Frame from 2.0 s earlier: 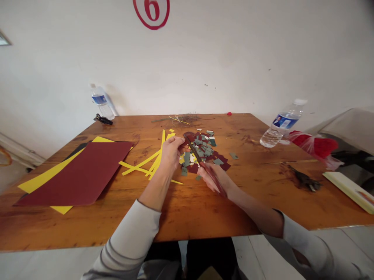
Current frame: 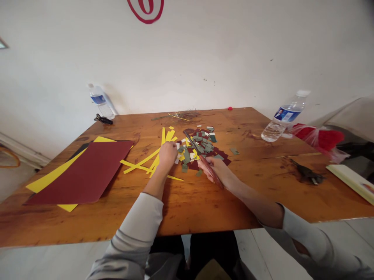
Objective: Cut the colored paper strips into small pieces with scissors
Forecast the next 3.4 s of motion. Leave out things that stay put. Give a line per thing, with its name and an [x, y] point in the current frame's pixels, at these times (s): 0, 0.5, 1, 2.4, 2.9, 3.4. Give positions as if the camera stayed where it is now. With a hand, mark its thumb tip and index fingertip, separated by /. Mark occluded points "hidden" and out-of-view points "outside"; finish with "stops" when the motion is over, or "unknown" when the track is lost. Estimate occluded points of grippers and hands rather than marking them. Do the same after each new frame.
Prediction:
red-handled scissors: [200, 156] [202, 157] [203, 156] [209, 152] stops
left hand: [173, 149]/[178, 150] [187, 157]/[187, 152] [181, 142]/[180, 142] [197, 157]/[194, 150] [184, 147]/[187, 145] [187, 143]/[189, 138]
right hand: [194, 162]/[205, 169] [194, 160]/[207, 168] [195, 159]/[210, 166] [204, 148]/[204, 161] stops

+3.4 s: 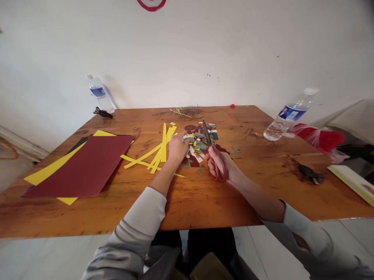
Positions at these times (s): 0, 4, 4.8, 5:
red-handled scissors: [210, 148] [205, 152] stops
left hand: [188, 140]/[190, 135] [183, 128]/[178, 130] [185, 130]/[179, 133] [185, 130]/[179, 133]
right hand: [204, 145]/[206, 158] [197, 155]/[204, 162] [194, 161]/[205, 167] [196, 161]/[205, 166]

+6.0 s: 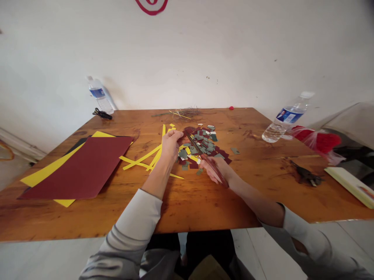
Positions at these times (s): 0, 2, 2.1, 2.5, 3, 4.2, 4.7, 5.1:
red-handled scissors: [203, 156] [204, 165] [204, 165] [203, 168] [213, 155] [208, 148] [213, 147] [216, 147]
left hand: [185, 133]/[178, 136] [200, 137]/[200, 143] [203, 134]/[203, 133] [199, 142]/[205, 140] [190, 157]/[191, 149] [184, 135]/[181, 137] [177, 149]/[178, 148] [185, 161]/[188, 155]
right hand: [193, 161]/[204, 168] [196, 173]/[201, 171] [196, 174]/[200, 172] [197, 177]/[200, 173] [203, 157]/[205, 164] [203, 154]/[205, 161] [208, 151]/[206, 158] [210, 151]/[207, 159]

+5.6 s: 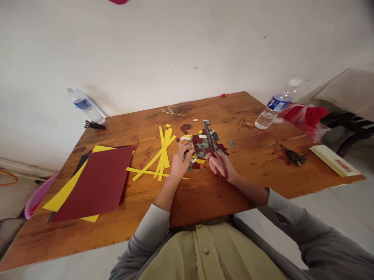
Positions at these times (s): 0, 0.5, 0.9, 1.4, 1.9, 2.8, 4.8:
red-handled scissors: [213, 151] [212, 150] [214, 150] [212, 149] [211, 150] [211, 153] [207, 162]
left hand: [191, 151]/[193, 148] [191, 156]/[190, 148] [190, 147]/[191, 143] [193, 160]/[191, 160] [188, 149]/[187, 152] [188, 150]/[188, 149] [190, 140]/[184, 143]
right hand: [207, 155]/[207, 159] [206, 156]/[208, 160] [206, 155]/[207, 159] [206, 155]/[207, 160] [203, 158]/[207, 162] [207, 155]/[207, 166] [203, 172]/[206, 172]

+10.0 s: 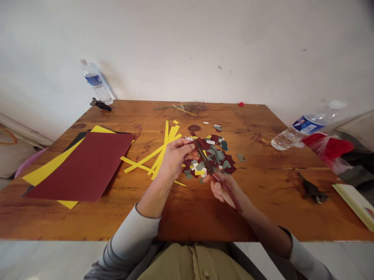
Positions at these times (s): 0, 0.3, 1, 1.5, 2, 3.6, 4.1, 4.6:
red-handled scissors: [212, 173] [212, 173] [212, 173] [212, 173] [212, 173] [212, 171] [220, 164] hidden
left hand: [200, 145]/[191, 146] [200, 144]/[192, 147] [199, 145]/[192, 146] [199, 146]/[192, 147] [197, 144]/[191, 147] [198, 145]/[193, 148] [190, 157]/[192, 156] [186, 159]/[186, 161]
right hand: [212, 180]/[207, 185] [208, 180]/[208, 185] [211, 179]/[207, 185] [213, 181]/[205, 184] [211, 180]/[207, 185] [207, 175]/[213, 184] [219, 167]/[213, 177] unknown

